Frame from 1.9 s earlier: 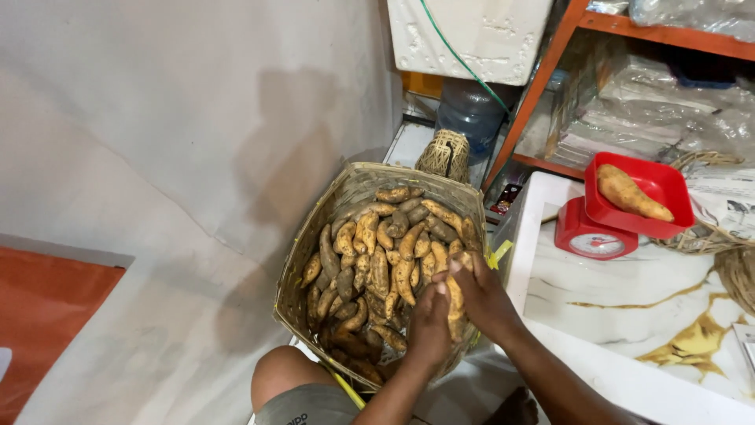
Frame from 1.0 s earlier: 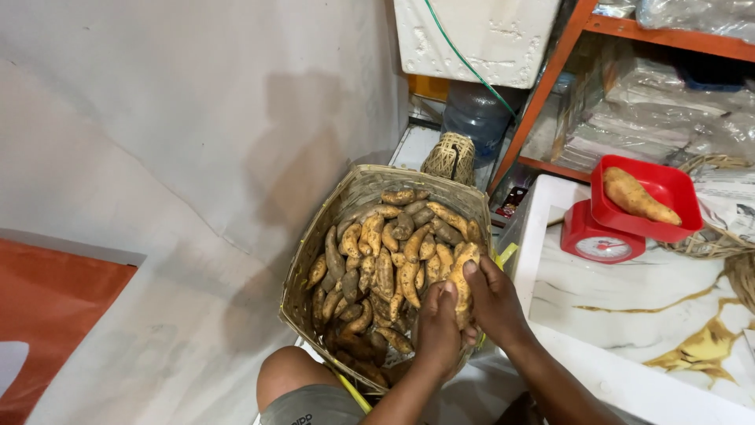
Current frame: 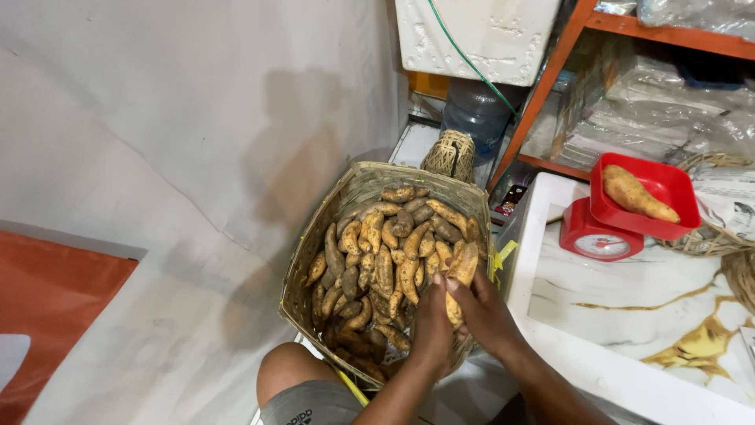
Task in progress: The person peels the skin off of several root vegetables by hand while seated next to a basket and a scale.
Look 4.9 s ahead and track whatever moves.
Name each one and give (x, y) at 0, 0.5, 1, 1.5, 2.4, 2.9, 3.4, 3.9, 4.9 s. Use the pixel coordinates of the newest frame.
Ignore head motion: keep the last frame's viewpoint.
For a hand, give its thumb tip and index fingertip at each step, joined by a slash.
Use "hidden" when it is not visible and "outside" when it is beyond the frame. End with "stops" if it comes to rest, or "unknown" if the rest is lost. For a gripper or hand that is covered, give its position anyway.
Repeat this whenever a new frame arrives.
yellow-brown sweet potato: (460, 282) (458, 288) (458, 291) (447, 283) (452, 261) (452, 270) (447, 276) (449, 266) (441, 261)
left hand: (436, 274)/(449, 272) (436, 288)/(456, 273) (442, 297)/(455, 290) (434, 294)/(445, 294) (448, 284)/(445, 262) (446, 275)/(437, 246) (432, 267)/(429, 251) (444, 273)/(459, 265) (416, 266)/(443, 268)
right hand: (448, 280)/(448, 261) (443, 283)/(436, 274) (445, 282)/(441, 290) (445, 281)/(449, 267) (460, 284)/(458, 263) (469, 278)/(451, 289) (465, 274)/(461, 247) (463, 280)/(465, 265) (444, 291)/(453, 267)

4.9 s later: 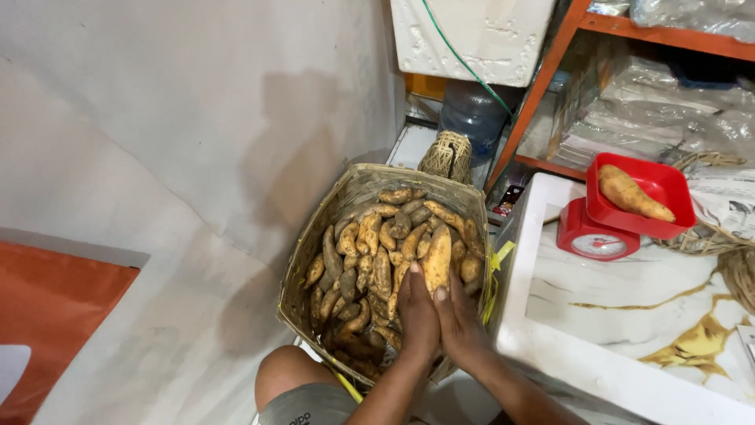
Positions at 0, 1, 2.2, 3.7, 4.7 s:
yellow-brown sweet potato: (438, 261) (443, 255) (451, 258) (460, 267) (450, 265)
left hand: (413, 266)/(440, 268) (424, 263)/(425, 258) (443, 276)/(455, 285) (442, 272)/(459, 280) (446, 279)/(460, 282)
right hand: (441, 291)/(450, 266) (447, 273)/(456, 246) (450, 274)/(456, 248) (454, 282)/(470, 253) (447, 281)/(444, 261)

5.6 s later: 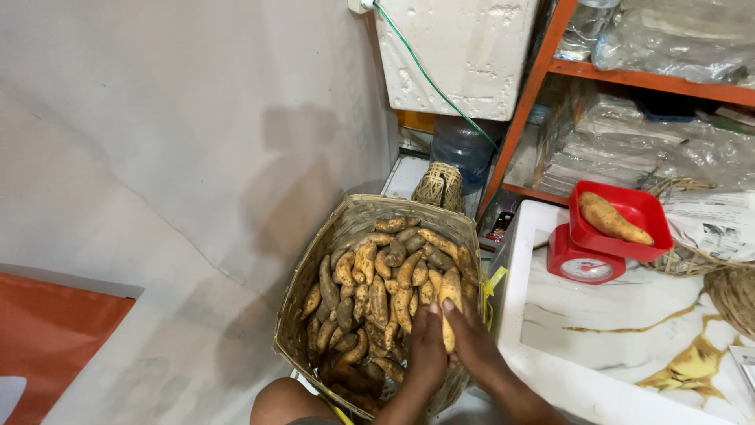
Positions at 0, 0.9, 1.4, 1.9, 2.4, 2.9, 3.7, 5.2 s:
yellow-brown sweet potato: (449, 307) (453, 308) (461, 311) (455, 292) (455, 295) (456, 301) stops
left hand: (436, 312)/(452, 316) (443, 306)/(452, 321) (447, 306)/(465, 311) (447, 298)/(458, 298) (438, 299)/(454, 295) (435, 293)/(446, 287) (447, 298)/(458, 303) (458, 308)/(467, 314)
right hand: (448, 299)/(445, 290) (458, 293)/(448, 292) (465, 275)/(439, 284) (458, 276)/(442, 275) (455, 281)/(451, 270) (445, 281)/(449, 273) (456, 280)/(449, 277) (466, 261)/(452, 277)

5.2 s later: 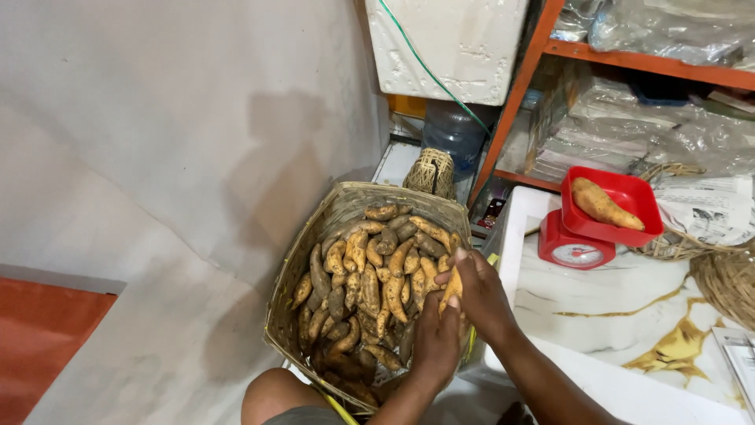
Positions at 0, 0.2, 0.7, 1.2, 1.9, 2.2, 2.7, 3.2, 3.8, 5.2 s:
yellow-brown sweet potato: (452, 289) (450, 286) (448, 286) (452, 302) (449, 294) (457, 309) (450, 290) (446, 301) (455, 289) (447, 303)
left hand: (451, 297)/(460, 303) (430, 288)/(450, 285) (434, 283)/(456, 285) (444, 294)/(451, 286) (432, 284)/(451, 282) (437, 292)/(467, 310) (432, 284)/(456, 302) (424, 286)/(459, 304) (458, 304)/(448, 299) (428, 264)/(439, 268)
right hand: (459, 250)/(444, 266) (436, 284)/(441, 268) (437, 277)/(444, 252) (453, 257)/(437, 269) (437, 275)/(443, 259) (459, 250)/(443, 278) (436, 277)/(458, 248) (438, 272)/(434, 272) (479, 238)/(457, 261) (467, 307)/(440, 311)

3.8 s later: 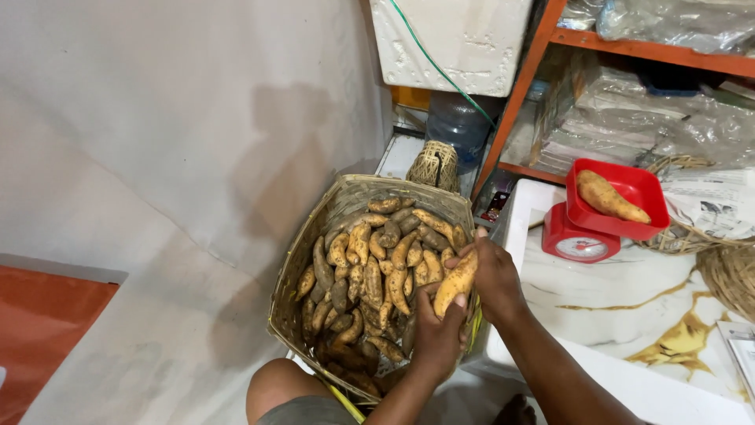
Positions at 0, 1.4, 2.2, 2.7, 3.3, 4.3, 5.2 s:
yellow-brown sweet potato: (457, 282) (449, 295) stops
left hand: (460, 297)/(450, 292) (430, 257)/(441, 261) (425, 257)/(437, 269) (425, 256)/(432, 276) (451, 277)/(438, 261) (421, 260)/(435, 280) (457, 274)/(441, 260)
right hand: (481, 231)/(459, 254) (469, 300)/(441, 303) (468, 304)/(447, 293) (468, 303)/(461, 292) (473, 297)/(450, 315) (460, 304)/(440, 314) (466, 295)/(442, 301)

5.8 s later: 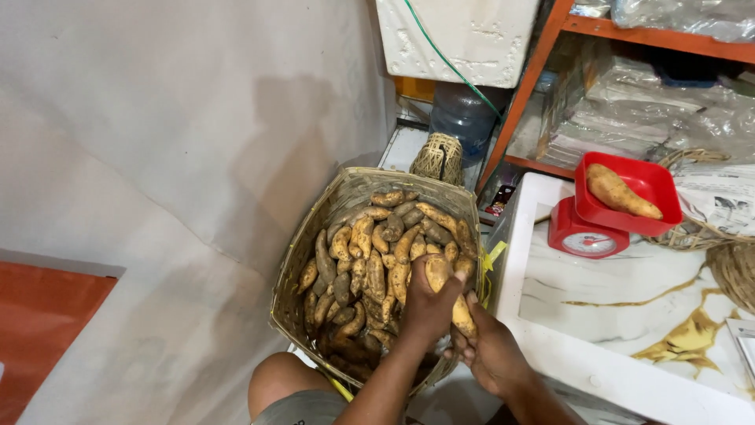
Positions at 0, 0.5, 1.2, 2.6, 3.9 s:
left hand: (460, 273)/(446, 263) (434, 255)/(443, 259) (449, 265)/(447, 265) (459, 275)/(446, 263) (459, 285)/(437, 264)
right hand: (471, 295)/(447, 312) (466, 299)/(443, 315) (479, 292)/(446, 319) (472, 295)/(442, 312) (468, 299)/(457, 291)

